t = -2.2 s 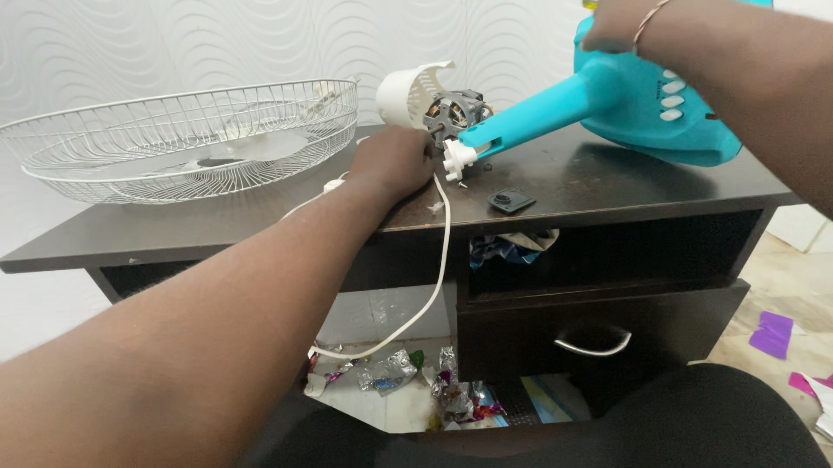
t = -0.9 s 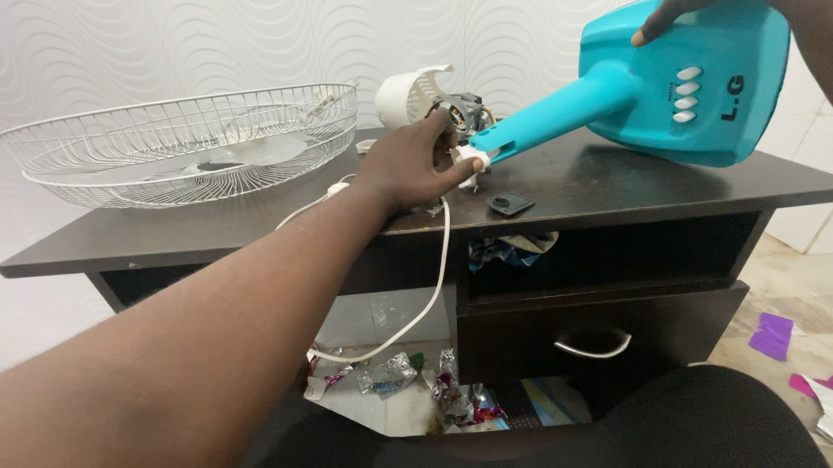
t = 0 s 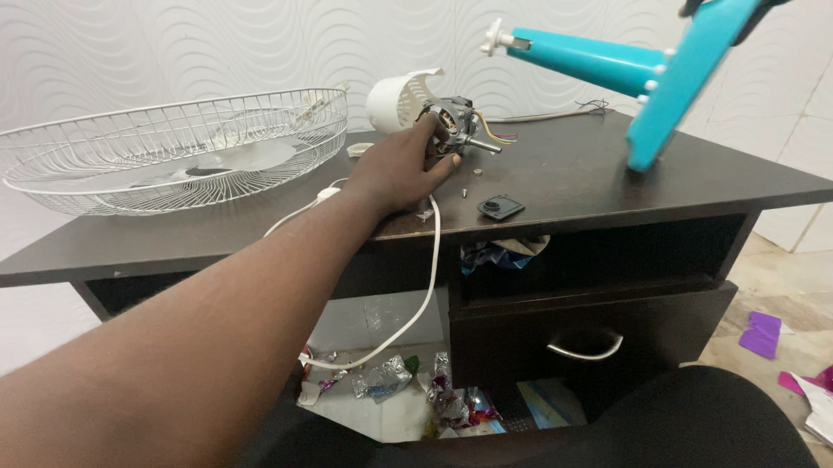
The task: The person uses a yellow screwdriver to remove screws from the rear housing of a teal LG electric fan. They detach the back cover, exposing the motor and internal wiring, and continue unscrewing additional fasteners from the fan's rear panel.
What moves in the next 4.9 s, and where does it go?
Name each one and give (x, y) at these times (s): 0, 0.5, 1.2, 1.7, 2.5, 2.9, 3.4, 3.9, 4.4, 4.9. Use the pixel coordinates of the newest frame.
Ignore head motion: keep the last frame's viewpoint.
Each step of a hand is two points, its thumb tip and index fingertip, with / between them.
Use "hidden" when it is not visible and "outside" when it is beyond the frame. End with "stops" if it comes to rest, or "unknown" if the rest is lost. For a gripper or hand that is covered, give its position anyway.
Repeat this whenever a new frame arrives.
teal fan base with grey bottom panel: (670, 78) (611, 92) (533, 101) (529, 104) (531, 90) (529, 89) (532, 89) (532, 88) (534, 81) (532, 79)
yellow screwdriver: hidden hidden hidden (530, 84) (503, 156) (514, 165) (515, 166) (496, 146) (509, 138) (505, 136)
left hand: (455, 162)/(435, 140) (454, 162)/(436, 142) (453, 147)/(433, 130) (467, 142)/(455, 146) (455, 132)/(446, 142) (456, 129)/(448, 139) (465, 128)/(450, 140) (459, 124)/(444, 136) (460, 127)/(442, 130) (463, 135)/(441, 130)
right hand: (568, 35)/(595, 43) (563, 26)/(591, 41) (545, 7)/(557, 37) (539, 3)/(518, 36) (482, 161)/(487, 144) (481, 162)/(482, 149) (487, 159)/(482, 149) (480, 144)/(488, 122) (479, 141)/(490, 123) (476, 144)/(487, 115)

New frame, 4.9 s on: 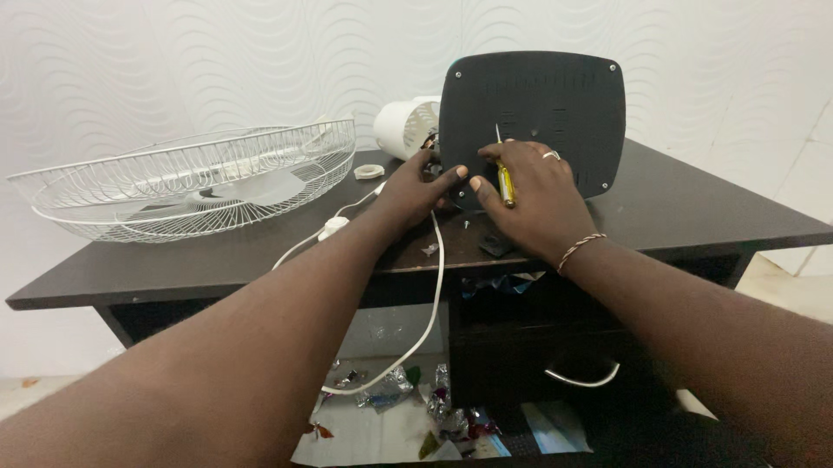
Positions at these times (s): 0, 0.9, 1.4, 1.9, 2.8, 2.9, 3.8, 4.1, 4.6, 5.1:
teal fan base with grey bottom panel: (532, 122) (526, 133) stops
yellow screwdriver: (505, 179) (499, 179) (496, 175) (504, 186) (517, 182) (517, 178) (471, 105) (471, 100) (469, 96) (475, 107)
left hand: (465, 172)/(444, 163) (460, 178)/(446, 170) (456, 175)/(445, 174) (456, 172)/(440, 171) (449, 166)/(429, 158) (446, 164)/(430, 151) (460, 119)/(438, 59) (453, 123)/(435, 61) stops
right hand: (476, 188)/(488, 157) (474, 191)/(481, 147) (474, 177)/(478, 137) (483, 187)/(477, 181) (574, 116)/(509, 180) (567, 115)/(509, 172) (466, 102)/(463, 91) (464, 93)/(460, 81) (457, 98)/(463, 84) (455, 106)/(453, 86)

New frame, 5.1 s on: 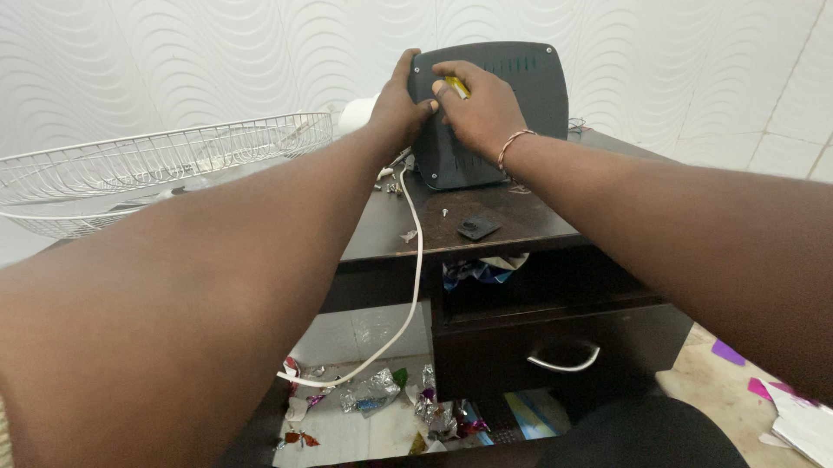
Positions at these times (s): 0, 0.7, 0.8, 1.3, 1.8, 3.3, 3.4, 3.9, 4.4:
teal fan base with grey bottom panel: (501, 113) (503, 112) (505, 111) (504, 111) (485, 127) (485, 128) (486, 128) (489, 125) (508, 100)
yellow screwdriver: (456, 86) (449, 82) (449, 81) (447, 76) hidden (451, 53) (448, 57) (461, 62) (469, 85)
left hand: (433, 106)/(413, 51) (431, 109)/(417, 50) (436, 108)/(418, 48) (438, 109)/(417, 49) (434, 112)/(414, 52) (436, 113)/(425, 57) (438, 112)/(422, 50) (445, 112)/(421, 65) (451, 122)/(414, 83)
right hand: (436, 84)/(434, 67) (436, 78)/(437, 70) (437, 74)/(436, 70) (440, 70)/(432, 69) (426, 59)/(426, 83) (437, 53)/(445, 50) (434, 61)/(439, 51) (448, 62)/(460, 55) (439, 87)/(456, 87)

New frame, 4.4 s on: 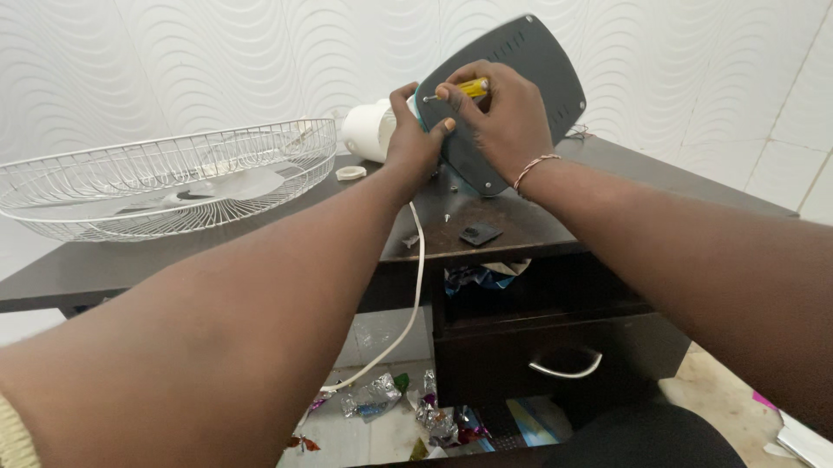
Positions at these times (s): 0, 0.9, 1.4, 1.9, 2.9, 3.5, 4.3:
yellow screwdriver: (467, 90) (450, 153) (439, 158) (439, 112) (427, 126) stops
left hand: (450, 126)/(413, 87) (439, 157)/(409, 130) (403, 127)/(427, 129) (451, 155)/(415, 131) stops
right hand: (437, 92)/(454, 91) (437, 159)/(448, 139) (430, 171)/(433, 149) (425, 130)/(429, 115) (441, 124)/(435, 116) (433, 125)/(432, 113) (444, 127)/(446, 121)

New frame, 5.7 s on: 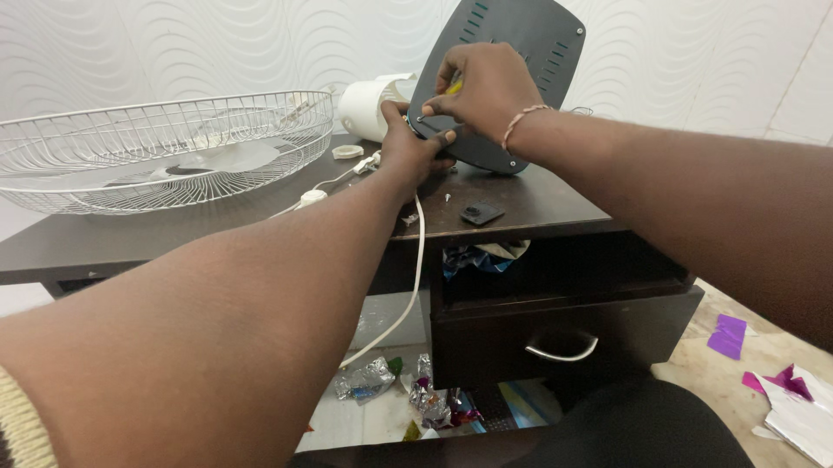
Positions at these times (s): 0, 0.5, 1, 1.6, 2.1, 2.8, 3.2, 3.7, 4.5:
yellow screwdriver: (452, 90) (435, 73) (419, 80) (414, 97) (432, 82) (428, 82) (429, 86) (423, 104) hidden
left hand: (450, 135)/(414, 110) (452, 135)/(415, 109) (451, 136)/(417, 109) (448, 135)/(418, 106) (450, 135)/(416, 108) (450, 137)/(414, 108) (455, 134)/(417, 107) (428, 113)/(415, 106) (449, 137)/(434, 108)
right hand: (425, 109)/(445, 94) (417, 85)/(440, 73) (416, 90)/(403, 62) (418, 110)/(407, 72) (424, 96)/(412, 59) (417, 99)/(417, 57) (422, 97)/(412, 69) (415, 118)/(417, 90) (414, 129)/(389, 102)

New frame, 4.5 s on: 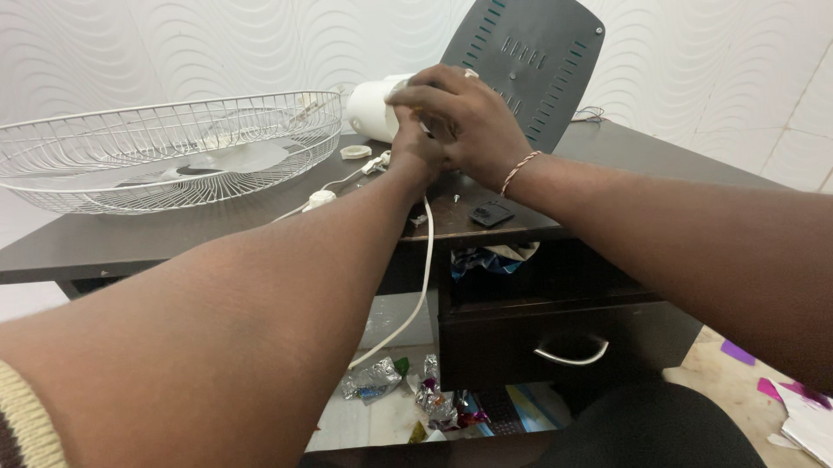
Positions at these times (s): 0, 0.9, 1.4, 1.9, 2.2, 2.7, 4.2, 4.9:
teal fan base with grey bottom panel: (523, 75) (520, 78) (519, 79) (510, 82) (509, 82) (497, 83) (489, 84) (491, 86)
yellow screwdriver: hidden (434, 122) (446, 106) (520, 98) (517, 114) (511, 116) (518, 135) (518, 135)
left hand: (455, 138)/(440, 109) (401, 99)/(433, 121) (441, 120)/(416, 120) (437, 117)/(420, 108) (436, 114)/(420, 117) (433, 122)/(409, 118) (435, 143)/(429, 153) (444, 152)/(425, 140)
right hand: (419, 130)/(395, 103) (440, 136)/(417, 116) (460, 113)/(431, 68) (543, 72)/(544, 66) (540, 85)/(539, 88) (531, 86)/(531, 89) (536, 104)/(545, 115) (535, 102)/(546, 112)

